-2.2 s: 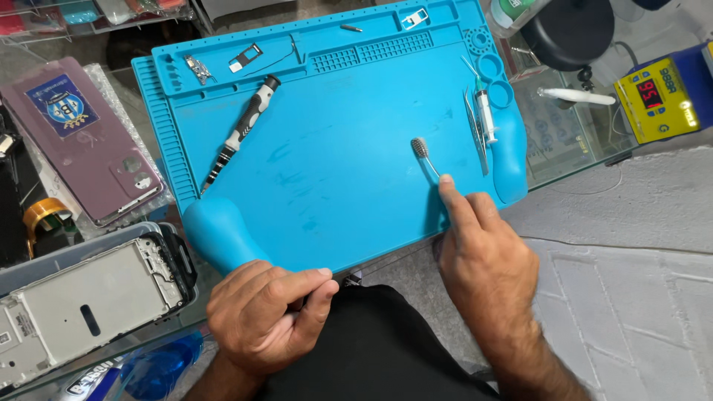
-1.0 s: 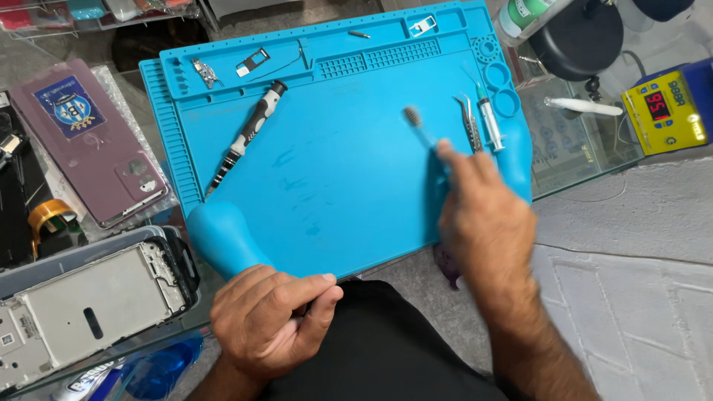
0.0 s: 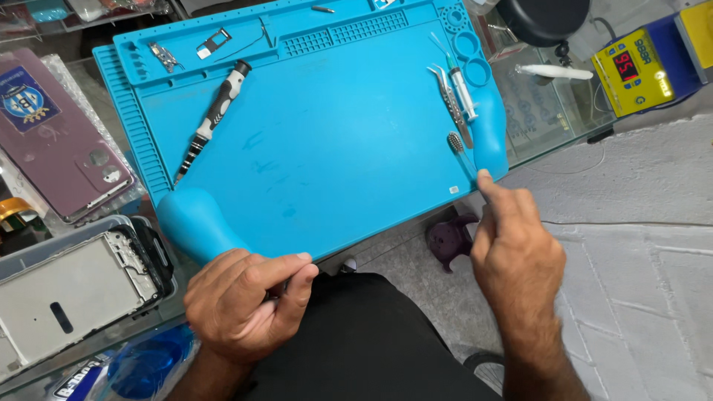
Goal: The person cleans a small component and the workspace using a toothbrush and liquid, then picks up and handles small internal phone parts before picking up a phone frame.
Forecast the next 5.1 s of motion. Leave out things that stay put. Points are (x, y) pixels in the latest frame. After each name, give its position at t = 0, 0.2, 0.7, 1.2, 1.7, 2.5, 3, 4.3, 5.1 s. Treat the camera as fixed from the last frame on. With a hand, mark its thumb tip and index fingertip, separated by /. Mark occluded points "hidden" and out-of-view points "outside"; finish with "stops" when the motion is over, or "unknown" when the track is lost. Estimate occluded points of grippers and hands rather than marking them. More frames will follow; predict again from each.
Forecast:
clear toothbrush: (479, 180) (448, 201) (331, 174) (323, 143) (329, 123) (377, 250) (540, 88) (526, 81) (511, 109)
curved metal tweezers: (452, 107) (452, 107) (452, 107) (452, 107) (452, 107) (452, 107) (452, 107) (366, 98) (354, 61)
left hand: (314, 271)/(304, 266) (320, 285)/(312, 273) (329, 307)/(282, 325) (322, 303)/(276, 326) (321, 299)/(273, 325) (310, 301)/(270, 326) (355, 233)/(334, 278) (333, 91)/(329, 100) (408, 214)/(393, 213)
right hand: (490, 215)/(481, 182) (465, 231)/(451, 200) (356, 187)/(329, 174) (348, 145)/(325, 144) (362, 121)/(331, 118) (399, 233)/(363, 245) (545, 110)/(552, 81) (551, 116)/(525, 108) (533, 123)/(539, 100)

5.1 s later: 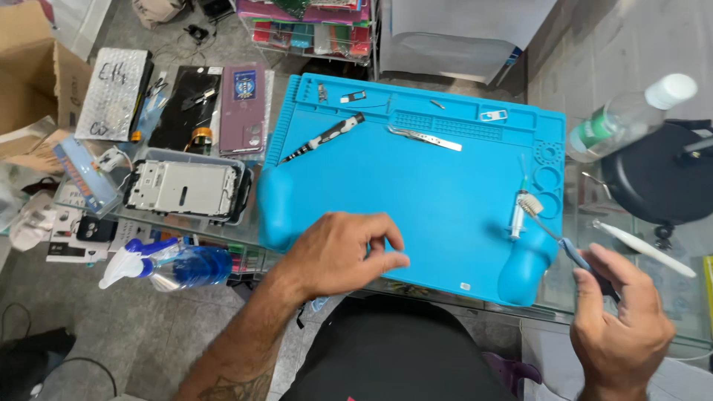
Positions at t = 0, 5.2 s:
clear toothbrush: (568, 247) (427, 239)
left hand: (406, 267)/(398, 261) outside/(14, 263)
right hand: (586, 273)/(600, 254) (444, 168)/(431, 149)

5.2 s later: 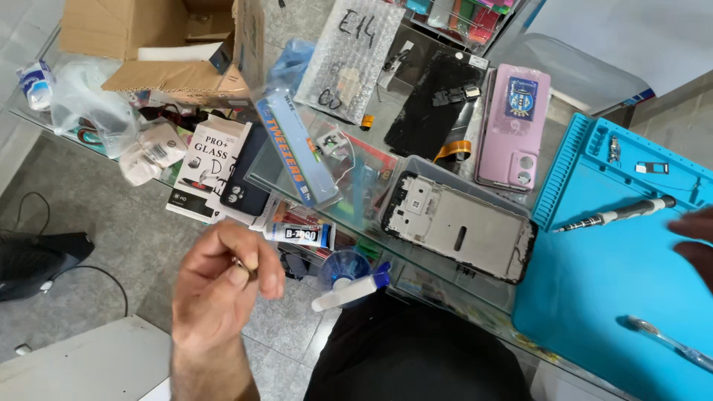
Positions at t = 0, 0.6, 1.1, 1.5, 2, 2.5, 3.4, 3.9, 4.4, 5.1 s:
tiny gold and black phone component: (244, 267) (270, 308) (275, 304) (277, 299) (277, 302) (278, 300) (277, 300) hidden hidden (675, 380)
flat grey strip: hidden hidden hidden hidden hidden hidden (412, 27) (602, 106) outside outside
left hand: (242, 272)/(254, 271) (276, 321)/(280, 320) (278, 316)/(283, 316) (281, 309)/(284, 310) stops
right hand: (681, 256)/(669, 228) (398, 94)/(379, 100) (388, 100)/(395, 99) (472, 30)/(446, 29) (423, 37)/(416, 26) (411, 68)/(409, 48) (428, 35)/(432, 33) unknown

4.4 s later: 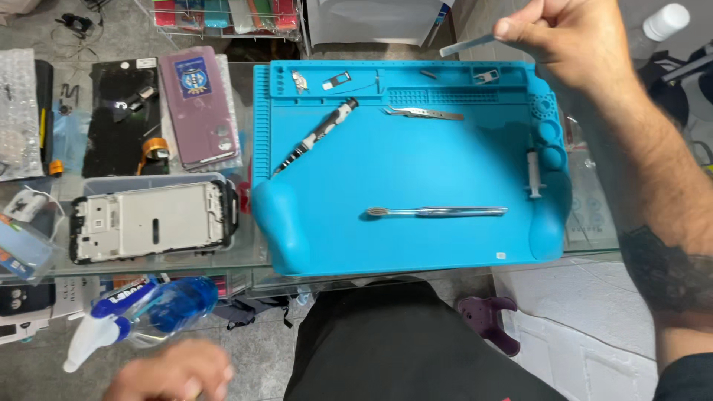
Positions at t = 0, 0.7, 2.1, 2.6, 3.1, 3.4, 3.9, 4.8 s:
tiny gold and black phone component: hidden (379, 249) (386, 260) (389, 264) (388, 266) (388, 266) (391, 268) (387, 253)
flat grey strip: (468, 45) (428, 84) (431, 85) (431, 85) (431, 85) (431, 85) (428, 92) (448, 102)
left hand: (226, 380)/(230, 373) (380, 250)/(385, 253) (384, 262)/(390, 265) (385, 263)/(392, 265) (384, 266)/(391, 266) (384, 265)/(391, 264) (387, 273)/(393, 269) (382, 262)/(387, 262)
right hand: (492, 34)/(505, 37) (450, 91)/(453, 88) (461, 77)/(450, 67) (445, 88)/(438, 79) (449, 83)/(422, 77) (473, 78)/(421, 76) (492, 88)/(437, 88) (474, 101)/(470, 76)

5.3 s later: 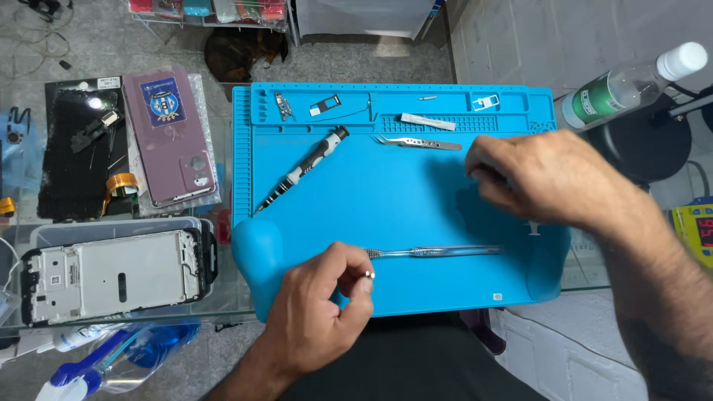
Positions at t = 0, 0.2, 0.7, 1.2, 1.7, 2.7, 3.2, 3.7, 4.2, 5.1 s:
tiny gold and black phone component: (369, 274) (382, 235) (396, 174) (396, 183) (391, 185) (389, 190) (392, 191) (392, 190) (409, 173) (418, 160)
small dark screwdriver bit: (428, 98) (428, 98) (421, 94) hidden hidden (546, 139) (540, 141) (548, 141) (508, 151) (423, 173)
left hand: (369, 288)/(370, 282) (379, 251)/(379, 242) (388, 181)/(386, 182) (385, 193)/(383, 193) (378, 200)/(378, 197) (376, 199)/(376, 198) (379, 199)/(379, 197) (380, 199)/(379, 196) (405, 184)/(405, 186) (418, 173)/(421, 174)
right hand: (482, 180)/(480, 169) (467, 187)/(475, 178) (439, 98)/(437, 96) (440, 106)/(437, 107) (445, 101)/(439, 93) (556, 141)/(555, 144) (551, 141)/(551, 143) (559, 142)/(563, 143) (542, 154)/(548, 154) (430, 188)/(434, 175)

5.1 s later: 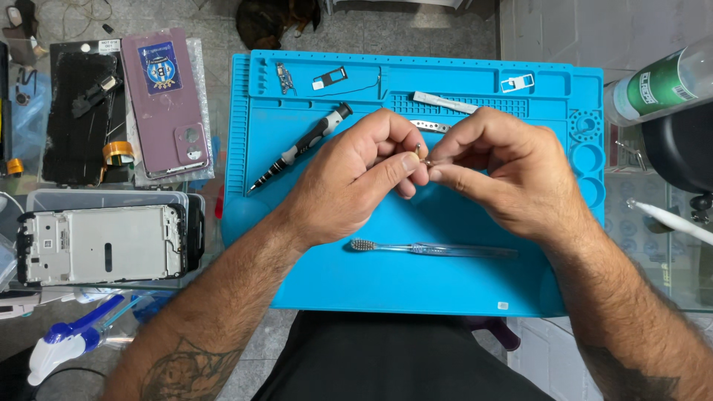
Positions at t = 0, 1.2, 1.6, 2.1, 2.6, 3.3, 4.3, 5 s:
tiny gold and black phone component: (419, 149) (428, 165) (417, 150) hidden hidden hidden hidden hidden
small dark screwdriver bit: (429, 163) hidden (443, 151) (439, 174) (439, 167) (429, 168) hidden hidden
left hand: (417, 165)/(421, 165) (427, 185)/(420, 182) (417, 168)/(414, 164) (432, 180)/(431, 174) (433, 181)/(429, 173) (419, 180)/(416, 180) (409, 162)/(418, 161) (412, 162)/(421, 162)
right hand: (432, 182)/(439, 167) (427, 188)/(439, 176) (452, 162)/(462, 158) (433, 179)/(438, 166) (434, 178)/(443, 170) (432, 179)/(434, 170) (597, 112)/(599, 119) (596, 123)/(598, 126)

